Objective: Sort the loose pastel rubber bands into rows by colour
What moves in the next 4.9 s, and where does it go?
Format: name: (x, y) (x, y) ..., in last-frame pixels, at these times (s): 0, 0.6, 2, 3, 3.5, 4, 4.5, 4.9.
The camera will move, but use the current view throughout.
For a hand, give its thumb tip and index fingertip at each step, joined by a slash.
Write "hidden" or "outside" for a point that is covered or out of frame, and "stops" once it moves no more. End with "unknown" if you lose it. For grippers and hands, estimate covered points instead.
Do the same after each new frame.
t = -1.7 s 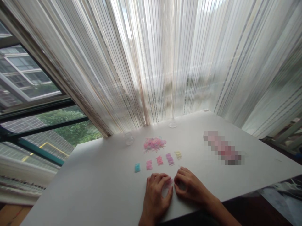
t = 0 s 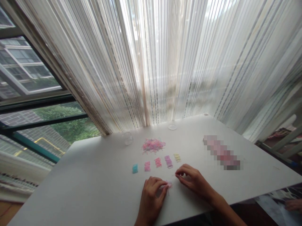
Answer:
yellow rubber band: (176, 175) (179, 166) hidden hidden hidden hidden hidden hidden
left hand: (166, 186)/(169, 185) (165, 184)/(167, 184) (160, 186)/(165, 178) (155, 187)/(158, 183) (157, 188)/(158, 189) (157, 187)/(158, 187) (165, 185)/(166, 185) (162, 184)/(163, 180)
right hand: (178, 175)/(177, 177) (182, 167)/(179, 169) (181, 172)/(177, 172) (174, 184)/(172, 186) (175, 183)/(172, 185) (174, 183)/(171, 183) (173, 183)/(170, 185) (182, 169)/(180, 170)

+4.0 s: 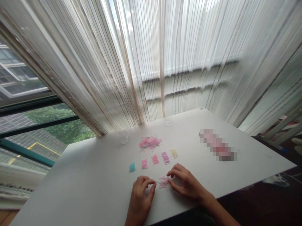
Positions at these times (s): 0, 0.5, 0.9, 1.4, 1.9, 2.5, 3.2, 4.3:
left hand: (154, 184)/(155, 184) (162, 182)/(163, 181) (158, 181)/(160, 177) (158, 180)/(159, 177) (158, 180)/(160, 177) (155, 180)/(158, 177) (156, 185)/(158, 183) (161, 184)/(163, 183)
right hand: (171, 179)/(168, 179) (170, 179)/(167, 181) (179, 164)/(176, 166) (183, 162)/(179, 163) (183, 162)/(179, 163) (182, 162)/(176, 160) (171, 180)/(167, 180) (169, 181)/(166, 181)

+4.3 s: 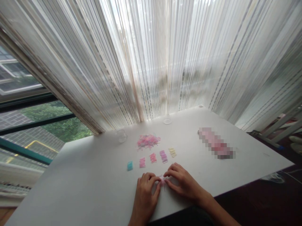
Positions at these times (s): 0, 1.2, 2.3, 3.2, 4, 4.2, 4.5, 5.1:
yellow rubber band: hidden hidden hidden hidden hidden (165, 176) (173, 163) (176, 160)
right hand: (167, 180)/(163, 179) (166, 182)/(163, 181) (166, 180)/(163, 180) (165, 181)/(163, 179) (166, 178)/(164, 179) (167, 176)/(165, 177) (175, 163)/(173, 165) (180, 162)/(177, 164)

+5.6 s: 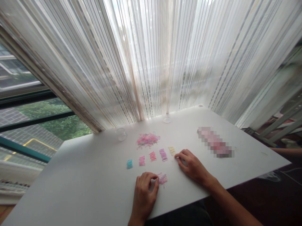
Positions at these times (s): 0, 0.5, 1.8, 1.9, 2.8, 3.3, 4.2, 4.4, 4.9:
left hand: (156, 180)/(157, 180) (157, 179)/(158, 180) (157, 179)/(158, 179) (157, 180)/(158, 179) (156, 179)/(158, 179) (155, 184)/(158, 177) (159, 183)/(162, 176) (161, 185)/(165, 180) (159, 182)/(162, 176)
right hand: (179, 159)/(174, 158) (179, 160)/(174, 159) (178, 159)/(176, 160) (179, 159)/(176, 160) (178, 159)/(175, 159) (170, 175)/(166, 176) (169, 178)/(168, 179) (169, 178)/(168, 180) (173, 177)/(172, 179)

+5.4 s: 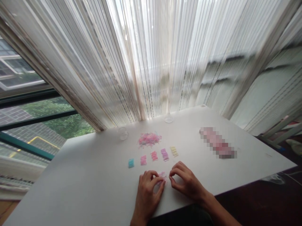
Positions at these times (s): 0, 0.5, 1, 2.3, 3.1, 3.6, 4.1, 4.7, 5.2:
yellow rubber band: hidden hidden (168, 178) (176, 159) (175, 150) hidden hidden hidden hidden
left hand: (162, 181)/(164, 181) (161, 181)/(162, 174) (161, 180)/(163, 178) (159, 180)/(161, 176) (158, 179)/(161, 177) (155, 183)/(159, 174) (156, 181)/(159, 179) (153, 176)/(155, 175) (153, 181)/(156, 175)
right hand: (172, 175)/(171, 179) (172, 174)/(171, 177) (172, 176)/(171, 179) (177, 161)/(176, 162) (179, 151)/(175, 150) (170, 177)/(167, 177) (169, 177)/(168, 179) (172, 172)/(170, 174) (170, 170)/(166, 169)

